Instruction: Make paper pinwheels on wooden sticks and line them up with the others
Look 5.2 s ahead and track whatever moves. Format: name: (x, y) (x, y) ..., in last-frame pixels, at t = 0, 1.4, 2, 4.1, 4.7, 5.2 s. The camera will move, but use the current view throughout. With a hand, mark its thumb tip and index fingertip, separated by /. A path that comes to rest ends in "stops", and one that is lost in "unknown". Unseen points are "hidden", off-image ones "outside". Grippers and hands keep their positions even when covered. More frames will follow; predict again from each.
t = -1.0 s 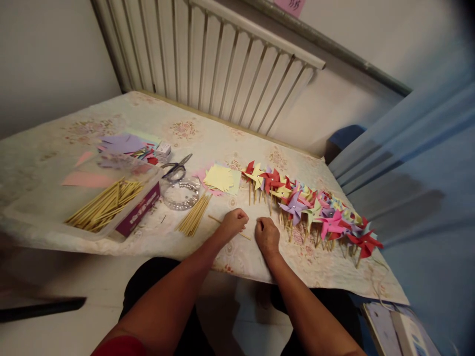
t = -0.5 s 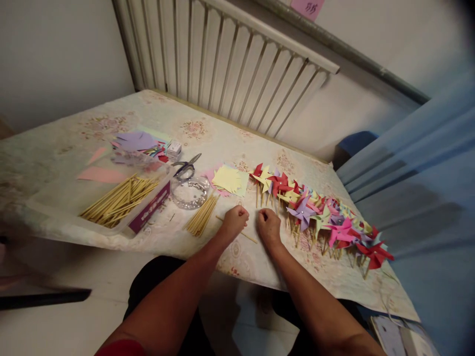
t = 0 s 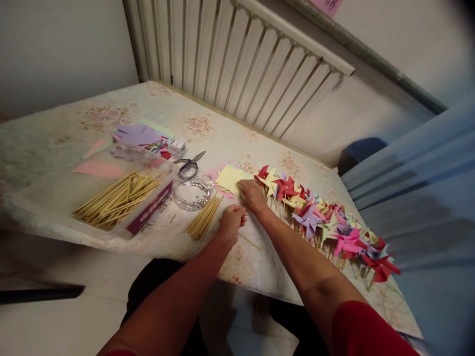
yellow paper square: (232, 179) (233, 174) hidden hidden (262, 204) (268, 207)
left hand: (246, 210)/(244, 211) (244, 209)/(242, 209) (245, 208)/(243, 209) (245, 203)/(243, 206) (256, 206)/(254, 199) (261, 209)/(258, 204)
right hand: (243, 191)/(236, 185) (244, 179)/(245, 181) unknown

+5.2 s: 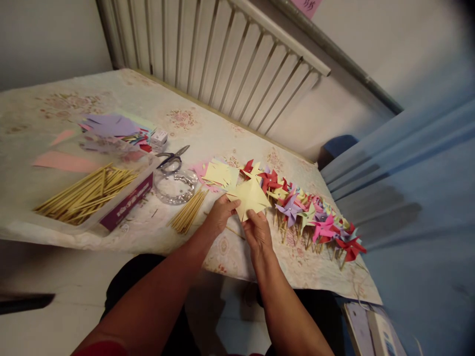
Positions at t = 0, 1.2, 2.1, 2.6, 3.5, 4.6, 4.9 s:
yellow paper square: (249, 197) (252, 210) (247, 202) (250, 202) (257, 213) (253, 234) (253, 235)
wooden stick: (227, 228) (227, 228) (227, 228) (224, 218) (215, 203) stops
left hand: (244, 200)/(242, 196) (240, 199)/(238, 205) (241, 201)/(238, 203) (243, 201)/(239, 202) (250, 211)/(246, 213) (254, 244)/(257, 231) (254, 245)/(255, 229)
right hand: (248, 209)/(250, 201) (252, 213)/(255, 203) (256, 225)/(253, 227) (240, 234)/(238, 238) (261, 221)/(261, 224) (251, 263)/(254, 243) (249, 263)/(253, 243)

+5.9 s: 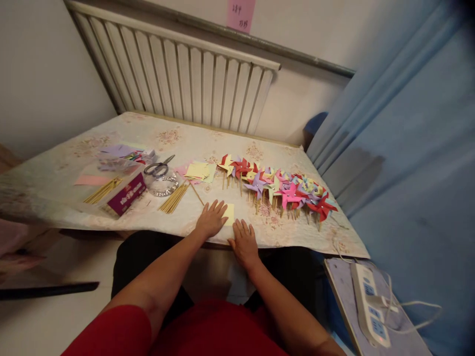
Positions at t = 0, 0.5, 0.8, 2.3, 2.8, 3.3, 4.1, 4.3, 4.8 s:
left hand: (226, 217)/(228, 206) (227, 217)/(228, 207) (227, 218)/(228, 206) (227, 218)/(228, 206) (224, 218)/(224, 207) (218, 217)/(217, 205) (215, 215)/(215, 205) stops
right hand: (230, 238)/(232, 224) (232, 241)/(233, 228) (232, 224)/(232, 214) (229, 218)/(227, 207) stops

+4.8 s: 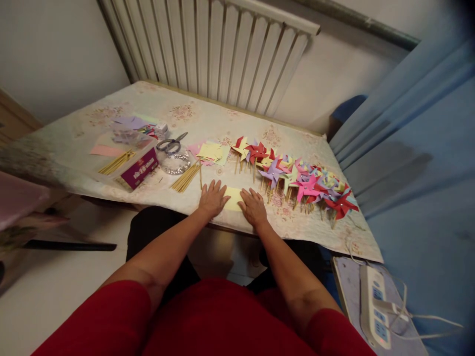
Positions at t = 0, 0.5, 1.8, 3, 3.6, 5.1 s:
left hand: (229, 197)/(226, 187) (223, 190)/(223, 184) (222, 205)/(225, 189) (226, 200)/(229, 189) stops
right hand: (239, 202)/(239, 193) (240, 202)/(240, 193) (238, 205)/(240, 193) (243, 217)/(240, 205) (241, 219)/(238, 210) (243, 223)/(240, 211)

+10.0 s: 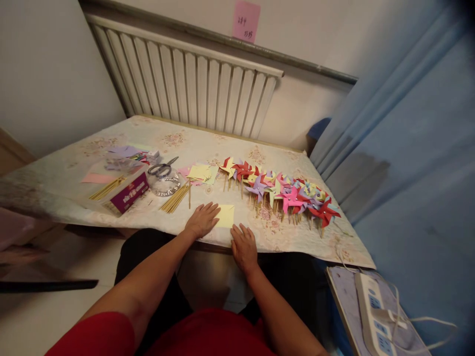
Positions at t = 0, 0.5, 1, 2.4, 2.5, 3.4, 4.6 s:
right hand: (234, 240)/(229, 230) (238, 237)/(233, 227) (222, 239)/(223, 226) (223, 224)/(225, 213) (223, 224)/(225, 213) (225, 220)/(229, 210) (229, 218)/(229, 211)

